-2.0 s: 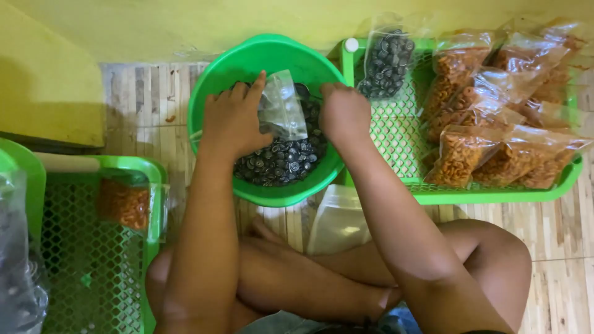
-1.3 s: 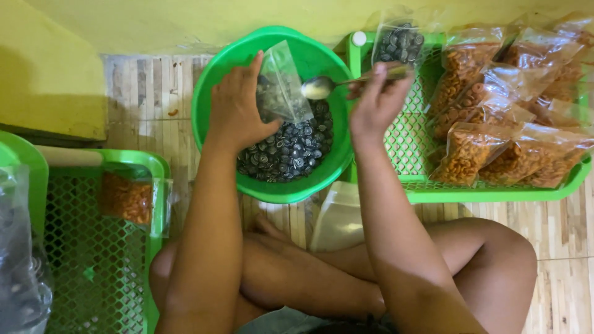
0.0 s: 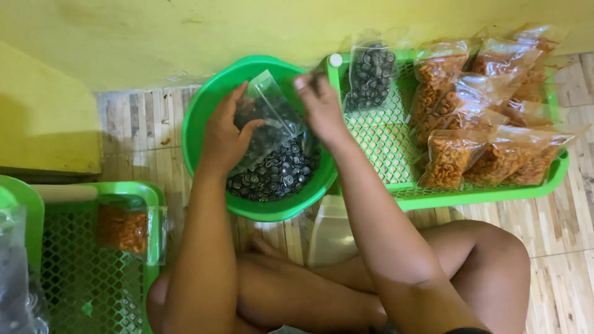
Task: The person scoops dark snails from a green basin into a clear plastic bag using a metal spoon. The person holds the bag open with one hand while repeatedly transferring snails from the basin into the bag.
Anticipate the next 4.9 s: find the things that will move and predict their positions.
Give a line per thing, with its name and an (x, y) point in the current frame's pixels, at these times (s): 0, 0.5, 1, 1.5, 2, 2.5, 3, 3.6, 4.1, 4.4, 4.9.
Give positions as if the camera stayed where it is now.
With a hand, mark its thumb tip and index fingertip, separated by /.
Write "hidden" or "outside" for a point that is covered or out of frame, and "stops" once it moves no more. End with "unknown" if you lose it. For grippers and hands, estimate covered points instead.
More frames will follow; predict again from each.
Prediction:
clear plastic zip bag: (265, 121) (280, 120) (275, 122) (271, 121) (260, 119) (251, 118) (268, 127) (236, 112) (208, 109) (217, 113) (243, 128)
metal spoon: (313, 97) (305, 123) (301, 137) (295, 115) (276, 140) (277, 134) (299, 121) (321, 106) (317, 121) (307, 122) (302, 113)
left hand: (262, 122)/(246, 81) (299, 161)/(263, 81) (295, 151)/(255, 81) (294, 152)/(248, 78) (290, 164)/(236, 79) (290, 165)/(226, 76) (287, 151)/(255, 85) (256, 128)/(231, 84) (235, 99)/(172, 93) (241, 118)/(191, 79) (251, 154)/(240, 101)
right hand: (297, 80)/(298, 79) (278, 107)/(279, 109) (276, 100)/(276, 111) (270, 104)/(275, 111) (267, 92)/(268, 102) (254, 95)/(258, 106) (270, 113)/(283, 113) (336, 75)/(312, 85) (331, 99)/(311, 105) (311, 98)/(298, 109) (304, 108)/(309, 108)

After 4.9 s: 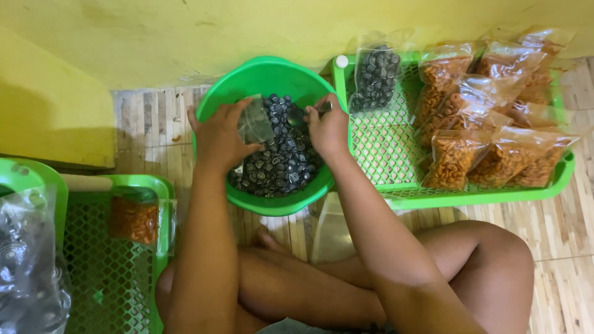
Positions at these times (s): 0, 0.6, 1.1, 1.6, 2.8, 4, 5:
metal spoon: (308, 112) (303, 112) (302, 107) (289, 111) (304, 105) (300, 117) (297, 107)
left hand: (259, 150)/(249, 100) (263, 144)/(250, 99) (264, 145)/(246, 97) (266, 146)/(244, 94) (265, 145)/(246, 96) stops
right hand: (310, 108)/(316, 108) (300, 106)/(301, 111) (309, 97)/(311, 101) (288, 104)/(293, 107) (311, 97)/(315, 100) (299, 112)/(302, 115) (299, 106)/(300, 112)

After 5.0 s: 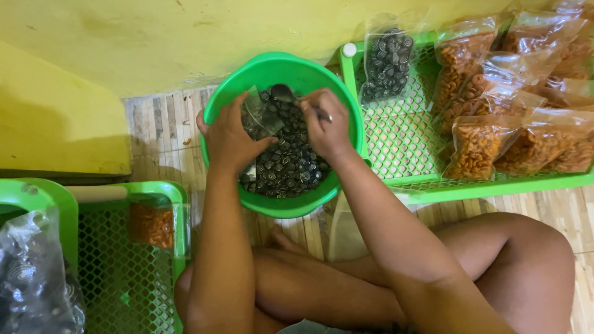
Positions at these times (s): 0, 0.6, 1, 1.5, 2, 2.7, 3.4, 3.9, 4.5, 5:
metal spoon: (301, 103) (309, 111) (314, 105) (292, 114) (317, 99) (313, 105) (313, 105) (291, 112) (312, 102) (312, 108)
right hand: (303, 102)/(305, 108) (303, 109)/(305, 113) (317, 95)/(321, 97) (286, 108)/(289, 112) (315, 96)/(320, 102) (311, 101)/(316, 105) (313, 98)/(317, 99) (291, 108)/(297, 114) (312, 102)/(318, 104) (307, 104)/(312, 106)

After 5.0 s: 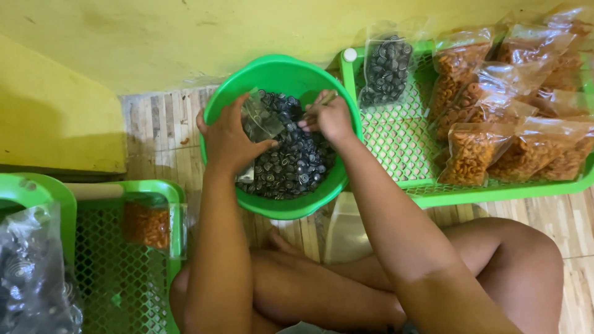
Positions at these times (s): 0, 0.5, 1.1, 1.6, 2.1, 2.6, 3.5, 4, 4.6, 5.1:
metal spoon: (312, 111) (312, 98) (317, 98) (309, 110) (313, 103) (286, 117) (311, 114) (311, 107) (285, 123) (320, 100)
right hand: (308, 107)/(312, 110) (315, 88)/(320, 91) (316, 95)/(321, 102) (302, 115)/(304, 117) (317, 94)/(321, 97) (278, 116)/(283, 117) (304, 114)/(308, 116) (317, 98)/(322, 99) (279, 121)/(281, 123) (318, 99)/(322, 104)

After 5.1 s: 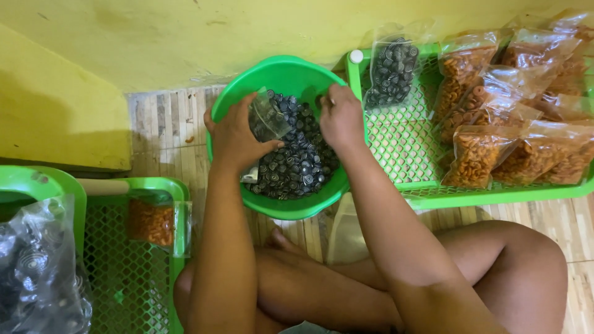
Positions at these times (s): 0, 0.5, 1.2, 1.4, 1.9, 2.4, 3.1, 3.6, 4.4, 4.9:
metal spoon: (326, 100) (318, 112) (297, 108) (297, 112) (321, 109) (318, 113) (299, 109) (321, 99) (319, 113) (323, 102)
right hand: (324, 99)/(328, 104) (315, 109)/(318, 111) (294, 103)/(297, 107) (294, 108)/(298, 115) (315, 109)/(322, 114) (319, 108)/(325, 109) (297, 103)/(298, 108) (319, 96)/(325, 103) (316, 110)/(320, 115) (329, 94)/(333, 96)

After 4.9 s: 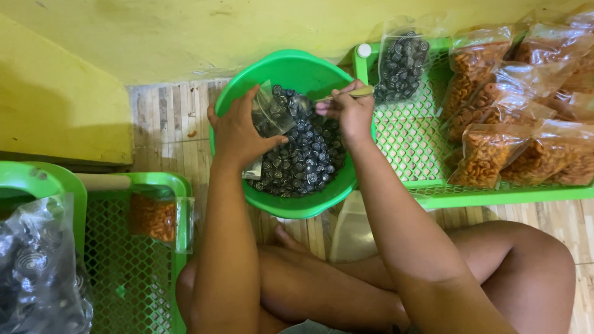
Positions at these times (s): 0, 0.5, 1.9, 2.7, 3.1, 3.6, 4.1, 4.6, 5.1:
metal spoon: (329, 98) (314, 108) (322, 108) (322, 92) (328, 97) (323, 109) (323, 96) (321, 101) (326, 104)
right hand: (336, 90)/(340, 91) (313, 101)/(320, 105) (321, 97)/(325, 101) (326, 83)/(331, 87) (326, 96)/(330, 99) (318, 106)/(321, 111) (333, 87)/(337, 90) (328, 97)/(328, 100) (321, 103)/(325, 108)

